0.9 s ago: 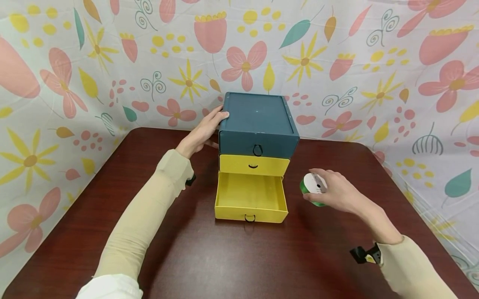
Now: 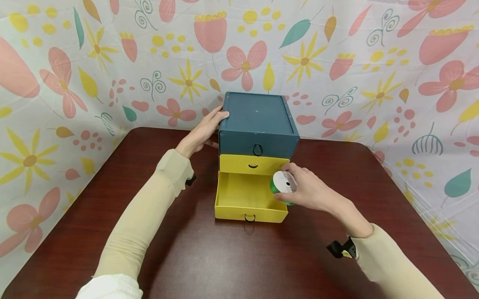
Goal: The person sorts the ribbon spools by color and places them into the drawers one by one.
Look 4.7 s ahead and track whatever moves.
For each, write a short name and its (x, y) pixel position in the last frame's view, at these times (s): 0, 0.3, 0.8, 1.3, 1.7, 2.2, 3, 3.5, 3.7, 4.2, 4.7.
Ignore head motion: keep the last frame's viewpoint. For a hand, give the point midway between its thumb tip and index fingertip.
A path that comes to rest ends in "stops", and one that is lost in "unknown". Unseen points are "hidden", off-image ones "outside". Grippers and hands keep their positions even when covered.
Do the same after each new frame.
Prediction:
green ribbon spool with white sides: (284, 186) (275, 187) (265, 188) (259, 191) (253, 193) stops
right hand: (286, 184) (277, 185) (267, 188) (260, 192) (256, 195) (254, 194) (266, 198) (254, 229) (251, 229) (252, 227) (253, 225)

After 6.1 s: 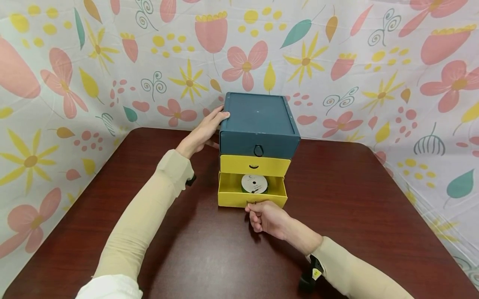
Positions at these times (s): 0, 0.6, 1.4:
right hand: (254, 209) (254, 201) (254, 192)

